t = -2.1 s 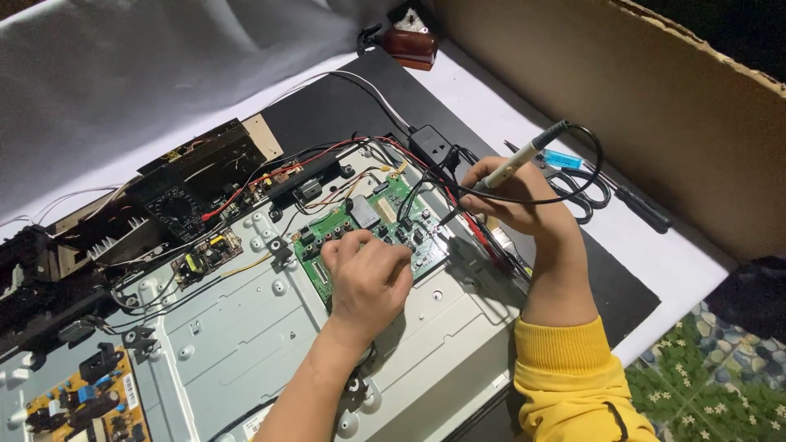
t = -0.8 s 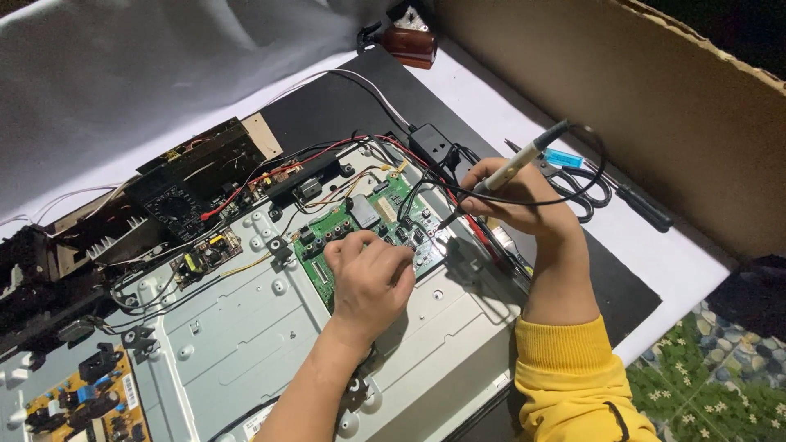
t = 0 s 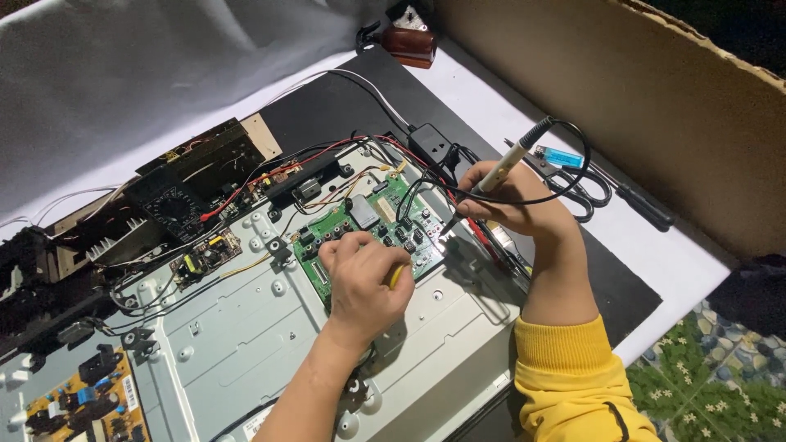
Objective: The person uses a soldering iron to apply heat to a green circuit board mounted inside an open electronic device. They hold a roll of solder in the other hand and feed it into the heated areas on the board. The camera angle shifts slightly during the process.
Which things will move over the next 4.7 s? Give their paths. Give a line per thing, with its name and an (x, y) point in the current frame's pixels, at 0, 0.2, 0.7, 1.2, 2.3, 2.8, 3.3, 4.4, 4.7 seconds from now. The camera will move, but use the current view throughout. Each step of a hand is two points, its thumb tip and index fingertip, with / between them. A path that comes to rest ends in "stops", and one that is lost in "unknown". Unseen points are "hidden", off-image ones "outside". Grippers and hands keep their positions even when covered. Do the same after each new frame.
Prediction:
yellow solder roll: (397, 275) (396, 275) (397, 275) (397, 273) (397, 273) (392, 272) (392, 272) (393, 273) (369, 256)
left hand: (403, 265)/(409, 262) (403, 264)/(409, 262) (403, 264)/(409, 264) (404, 262)/(409, 261) (407, 264)/(410, 262) (402, 264)/(406, 262) (402, 264)/(406, 262) (402, 266)/(407, 264) (378, 250)/(383, 246)

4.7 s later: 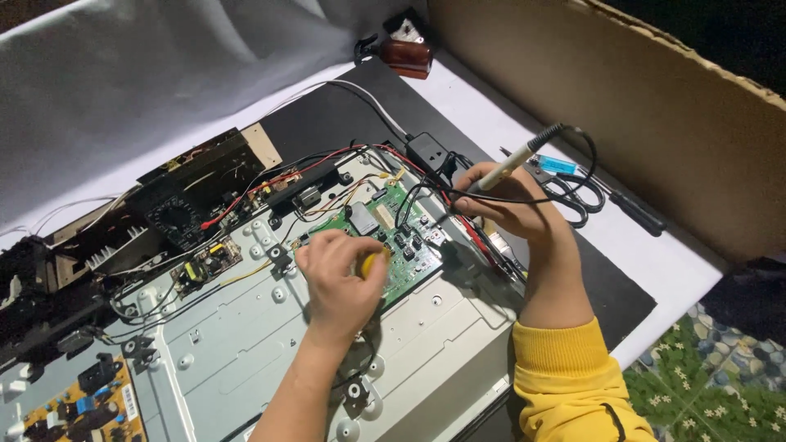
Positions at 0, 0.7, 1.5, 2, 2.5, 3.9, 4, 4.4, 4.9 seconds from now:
soldering iron with cream handle: (499, 174) (596, 164) (499, 150) (634, 150) (766, 278) (475, 175) stops
left hand: (378, 256)/(383, 252) (371, 246)/(374, 245) (373, 244)/(375, 243) (368, 246)/(376, 248) (367, 245)/(377, 247) (371, 246)/(373, 244) stops
right hand: (453, 206)/(450, 196) (606, 141)/(590, 141) (487, 139)/(470, 133) (648, 125)/(606, 122) (784, 191)/outside (426, 198)/(433, 185) stops

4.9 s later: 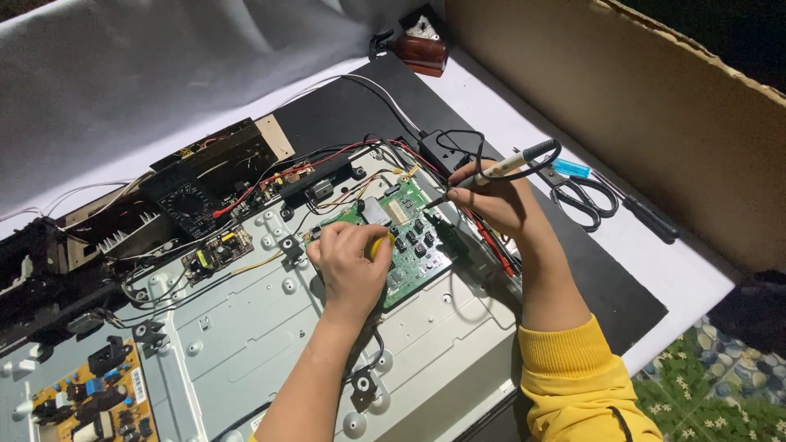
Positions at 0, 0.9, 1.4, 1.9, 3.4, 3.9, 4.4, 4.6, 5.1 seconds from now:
soldering iron with cream handle: (494, 171) (492, 176) (488, 179) stops

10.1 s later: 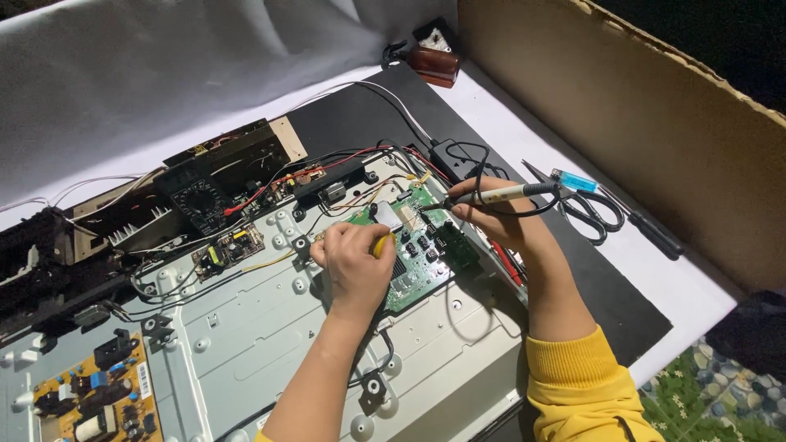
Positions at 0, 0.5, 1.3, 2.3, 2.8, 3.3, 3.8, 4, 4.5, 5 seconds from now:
soldering iron with cream handle: (494, 195) (493, 198) (493, 197) (493, 195) (494, 194) (494, 194) (483, 202) (482, 204) (480, 209) (488, 202)

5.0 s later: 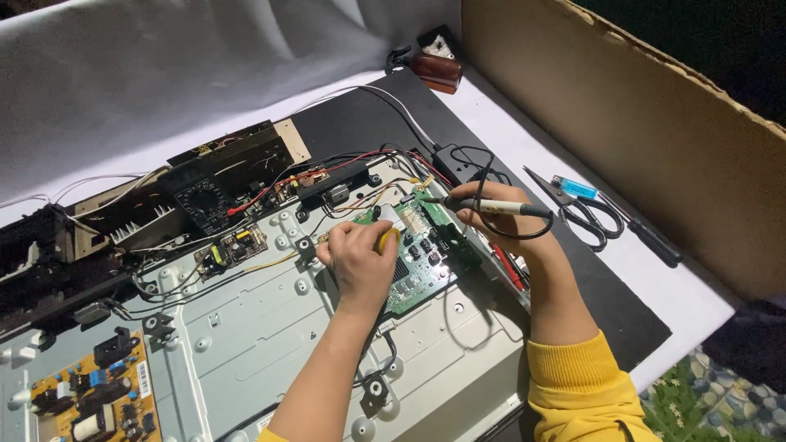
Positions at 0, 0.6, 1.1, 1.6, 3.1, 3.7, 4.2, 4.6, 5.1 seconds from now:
soldering iron with cream handle: (491, 206) (488, 207) (491, 207) (491, 206) (492, 206) (477, 211) (479, 212) (467, 218) (471, 217)
yellow solder roll: (384, 241) (386, 239) (384, 240) (383, 239) (366, 236) (367, 238) (367, 240) hidden hidden
left hand: (391, 236)/(389, 227) (394, 238)/(391, 227) (392, 235)/(390, 225) (391, 233)/(390, 222) (369, 232)/(373, 223) (375, 228)/(379, 221) (368, 231)/(375, 223) (369, 232)/(379, 226) (360, 235)/(370, 226)
right hand: (456, 211)/(451, 192) (454, 214)/(450, 195) (455, 211)/(447, 192) (454, 213)/(448, 193) (454, 211)/(446, 192) (446, 223)/(434, 203) (451, 222)/(434, 199) (444, 222)/(426, 204) (449, 224)/(433, 204)

